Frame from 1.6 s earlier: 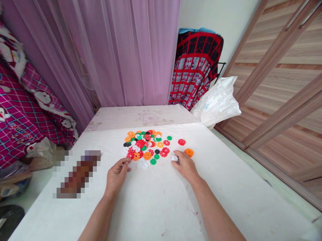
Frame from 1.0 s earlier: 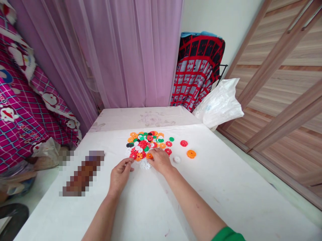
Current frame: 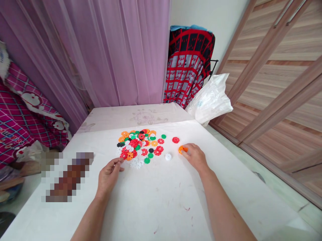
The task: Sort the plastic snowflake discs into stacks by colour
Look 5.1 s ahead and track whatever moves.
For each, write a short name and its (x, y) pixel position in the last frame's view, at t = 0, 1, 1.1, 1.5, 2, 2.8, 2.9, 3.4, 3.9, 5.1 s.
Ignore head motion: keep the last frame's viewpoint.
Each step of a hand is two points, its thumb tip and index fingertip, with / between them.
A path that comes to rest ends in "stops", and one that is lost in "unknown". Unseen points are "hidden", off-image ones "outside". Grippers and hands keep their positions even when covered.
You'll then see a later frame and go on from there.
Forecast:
pile of mixed-colour snowflake discs: (139, 145) (139, 145) (139, 145) (139, 145) (139, 145) (143, 145) (143, 144) (143, 149) (141, 150) (144, 152)
left hand: (121, 161)/(122, 160) (117, 162)/(118, 155) (120, 161)/(118, 153) (128, 163)/(121, 153) (125, 165)/(118, 157) (140, 138)/(136, 134) (146, 140)/(143, 135) (144, 146)/(143, 138) (142, 138)/(141, 134) (146, 174)/(142, 156)
right hand: (184, 151)/(183, 148) (177, 156)/(175, 156) (177, 157)/(175, 157) (179, 165)/(176, 165) (178, 167)/(174, 167) (180, 159)/(178, 160) (180, 159)/(178, 160) (177, 161)/(176, 162) (177, 161)/(175, 163) (169, 159)/(168, 152)

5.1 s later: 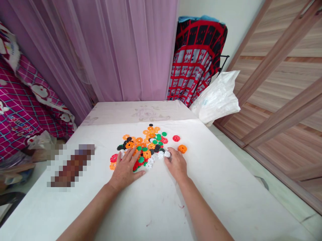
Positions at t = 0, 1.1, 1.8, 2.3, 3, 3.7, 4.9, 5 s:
stack of white discs: (168, 154) (174, 158) stops
orange snowflake disc: hidden (147, 152) (187, 145) (183, 148) (181, 148) (181, 148) hidden hidden
orange snowflake disc: hidden hidden (146, 154) (146, 154) (146, 153) (188, 146) (181, 148) (181, 148)
left hand: (143, 170)/(140, 152) (133, 163)/(125, 150) stops
right hand: (167, 157)/(167, 149) (147, 154)/(148, 150) (188, 147)/(188, 145) (183, 150)/(183, 147) (148, 156)/(148, 154) (186, 146)/(187, 142) (143, 152)/(139, 149) (138, 153)/(135, 149)

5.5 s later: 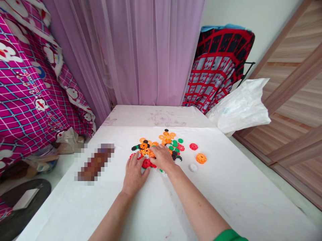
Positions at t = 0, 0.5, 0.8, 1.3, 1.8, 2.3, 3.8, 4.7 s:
stack of orange discs: (201, 159) (201, 159) (201, 159) (201, 158) (203, 157) (206, 153) stops
orange snowflake disc: (151, 153) (187, 150) (208, 155) (202, 156) (203, 156) (206, 152) stops
right hand: (152, 157)/(150, 150) (188, 153)/(188, 150) (208, 158)/(208, 156) (203, 159)/(203, 153) (200, 160)/(207, 150) (205, 157)/(211, 148) (194, 146)/(193, 141) (176, 149)/(178, 146)

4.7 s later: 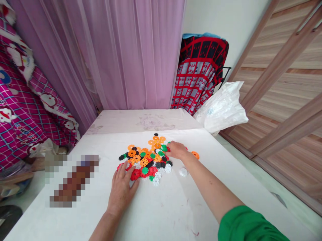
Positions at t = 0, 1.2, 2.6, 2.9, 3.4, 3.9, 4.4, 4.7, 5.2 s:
red snowflake disc: (168, 149) (183, 147) (183, 149) (183, 149) (183, 149) hidden hidden hidden hidden
red snowflake disc: hidden (165, 159) (169, 155) (171, 151) (182, 144) (183, 148) stops
right hand: (166, 154)/(167, 150) (184, 151)/(182, 147) (170, 161)/(167, 148) (173, 156)/(168, 145) (184, 146)/(184, 132) (185, 150)/(183, 137) (187, 151)/(179, 147) (185, 152)/(179, 147) (180, 152)/(177, 147)

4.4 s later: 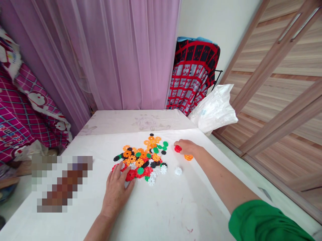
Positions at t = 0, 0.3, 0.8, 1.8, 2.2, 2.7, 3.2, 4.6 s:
stack of white discs: (178, 171) (178, 171) (178, 171) (176, 168) (177, 163) stops
white snowflake disc: (164, 170) (164, 170) (164, 170) (164, 170) (164, 170) (163, 170) (181, 160) (176, 163)
right hand: (181, 151)/(174, 147) (180, 152)/(174, 147) (175, 151)/(172, 147) (176, 172)/(174, 160) (177, 167)/(174, 157) (165, 174)/(162, 168) (179, 164)/(181, 154) (177, 166)/(175, 157)

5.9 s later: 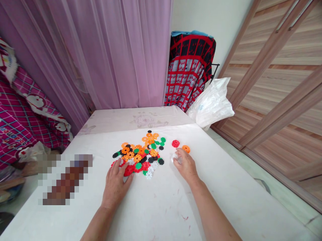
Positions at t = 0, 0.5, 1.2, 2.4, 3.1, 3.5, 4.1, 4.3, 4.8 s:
right hand: (175, 159)/(175, 150) (174, 160)/(172, 151) (173, 159)/(170, 154) (177, 158)/(177, 153) (172, 169)/(169, 166) (170, 171)/(168, 167) (176, 170)/(174, 168) (173, 170)/(170, 167) (171, 168)/(168, 165)

